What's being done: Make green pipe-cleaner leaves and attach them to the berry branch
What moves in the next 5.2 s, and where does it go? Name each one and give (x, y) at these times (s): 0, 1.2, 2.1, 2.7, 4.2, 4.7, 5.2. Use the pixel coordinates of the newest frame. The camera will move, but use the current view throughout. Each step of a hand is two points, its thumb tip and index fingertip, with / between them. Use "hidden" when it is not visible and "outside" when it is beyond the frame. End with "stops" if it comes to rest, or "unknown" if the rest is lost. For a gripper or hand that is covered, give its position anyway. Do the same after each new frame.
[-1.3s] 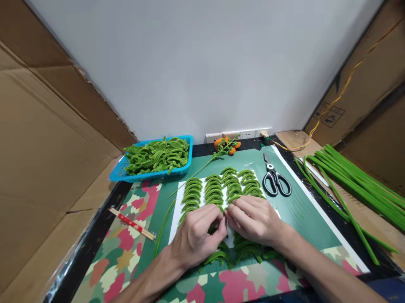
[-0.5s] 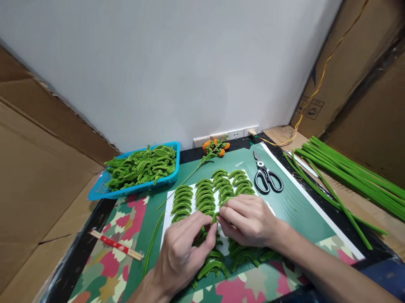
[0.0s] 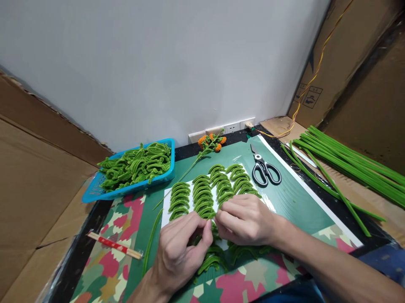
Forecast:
small green pipe-cleaner leaf: (212, 220) (212, 213) (212, 212) (213, 212) (205, 212) (202, 197) (234, 162)
left hand: (208, 222)/(207, 234) (209, 219)/(210, 223) (208, 219)/(208, 220) (210, 221)/(211, 224) (202, 216)/(204, 222) (195, 208)/(200, 202) (193, 215)/(199, 211)
right hand: (217, 218)/(228, 227) (218, 212)/(221, 216) (217, 213)/(221, 215) (217, 211)/(222, 215) (210, 214)/(213, 219) (210, 194)/(209, 199) (236, 160)/(234, 162)

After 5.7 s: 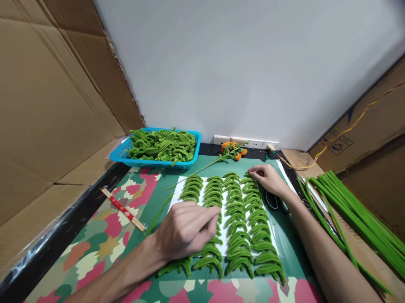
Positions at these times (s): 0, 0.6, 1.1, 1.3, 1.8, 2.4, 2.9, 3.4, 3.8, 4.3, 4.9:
long green pipe cleaner: (331, 231) (331, 231) (329, 213) (325, 211) (320, 190) (357, 179) (378, 176) (277, 199) (233, 209) (249, 203) (255, 206)
long green pipe cleaner: (313, 210) hidden hidden hidden (301, 192) (291, 191) (294, 194) stops
left hand: (213, 214)/(224, 214) (215, 216)/(225, 214) (219, 224)/(230, 221) (218, 225)/(230, 222) (214, 215)/(225, 211) (211, 209)/(223, 205) (208, 207)/(222, 203) (207, 198)/(216, 195) (218, 183)/(229, 189) (203, 183)/(204, 175) (210, 181)/(215, 173)
right hand: (250, 172)/(247, 174) (274, 165)/(267, 163) (308, 183)/(307, 186) (308, 180)/(308, 184) (289, 165)/(284, 161) (311, 166)/(298, 152) (317, 161)/(318, 148) unknown

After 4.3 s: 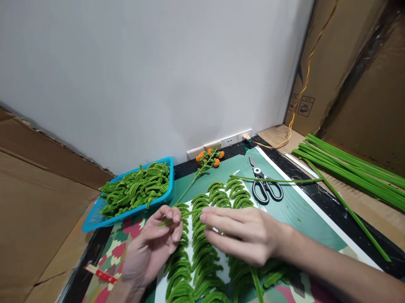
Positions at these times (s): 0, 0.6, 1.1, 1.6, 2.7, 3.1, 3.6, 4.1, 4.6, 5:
long green pipe cleaner: (228, 224) (230, 230) (218, 228) (229, 238) (221, 243) (227, 242) (219, 234) (213, 231) (202, 235) (200, 236)
left hand: (170, 229)/(170, 218) (184, 217)/(191, 202) (188, 222)/(194, 210) (188, 222)/(195, 211) (183, 219)/(186, 216) (188, 223)/(191, 219) (183, 228)/(188, 220) (179, 218)/(186, 214) (174, 212)/(183, 216) (171, 213)/(175, 218)
right hand: (217, 241)/(209, 237) (224, 227)/(206, 225) (211, 243)/(211, 238) (222, 265)/(239, 249) (230, 259)/(215, 256) (225, 259)/(224, 258) (223, 233)/(239, 243) (222, 232)/(233, 237) (223, 232)/(233, 237) (221, 236)/(234, 242)

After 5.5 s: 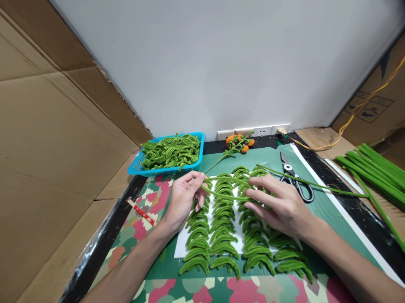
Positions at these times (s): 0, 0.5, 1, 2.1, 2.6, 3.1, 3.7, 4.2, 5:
long green pipe cleaner: (234, 194) (233, 189) (235, 184) (232, 184) stops
left hand: (206, 175)/(206, 181) (209, 176)/(207, 188) (211, 182)/(208, 190) (207, 179)/(206, 195) (209, 183)/(209, 201) (209, 183)/(206, 201) (208, 180)/(202, 198) (202, 178)/(206, 192) (206, 178)/(200, 192)
right hand: (249, 203)/(247, 198) (258, 191)/(255, 191) (262, 186)/(259, 187) (261, 188)/(255, 189) (261, 187)/(256, 189) (264, 185)/(259, 187) (260, 189)/(259, 192) stops

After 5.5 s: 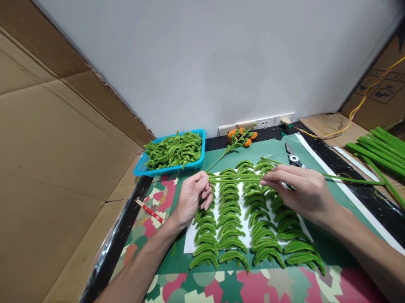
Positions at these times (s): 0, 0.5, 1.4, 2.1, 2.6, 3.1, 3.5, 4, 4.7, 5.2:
long green pipe cleaner: (234, 178) (231, 179) (230, 179) (232, 179) (233, 179) (230, 178) (223, 183) (215, 194) (231, 191) (230, 180)
left hand: (210, 175)/(205, 190) (206, 171)/(202, 185) (206, 173)/(198, 185) (206, 172)/(202, 185) (208, 174)/(204, 186) (204, 172)/(203, 183) (217, 183)/(216, 178) (215, 182)/(216, 191) (230, 199)/(236, 214) (214, 177)/(222, 178)
right hand: (267, 179)/(264, 185) (260, 188)/(258, 194) (263, 190)/(259, 192) (266, 187)/(262, 193) (268, 182)/(263, 189) (267, 186)/(261, 194) (253, 200)/(251, 204) (246, 215)/(232, 207) (260, 189)/(243, 172) (259, 190)/(240, 176)

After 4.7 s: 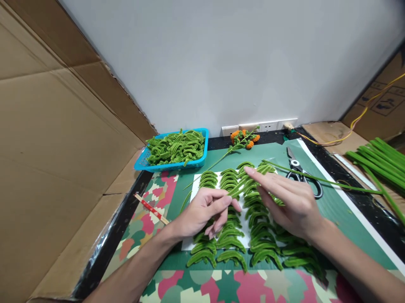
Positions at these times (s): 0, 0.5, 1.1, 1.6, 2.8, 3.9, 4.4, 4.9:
long green pipe cleaner: (234, 190) (233, 179) (237, 186) (239, 188) (239, 197) (235, 193) stops
left hand: (232, 197)/(237, 213) (218, 175)/(225, 176) (225, 183)/(226, 186) (230, 187)/(226, 190) (227, 191)/(226, 196) (229, 190)/(226, 195) (233, 197)/(231, 199) (233, 200)/(227, 199)
right hand: (263, 189)/(248, 171) (261, 191)/(243, 176) (261, 199)/(242, 189) (267, 194)/(252, 190) (259, 199)/(247, 199) (249, 204)/(235, 203) (244, 198)/(243, 206) (238, 199)/(246, 211)

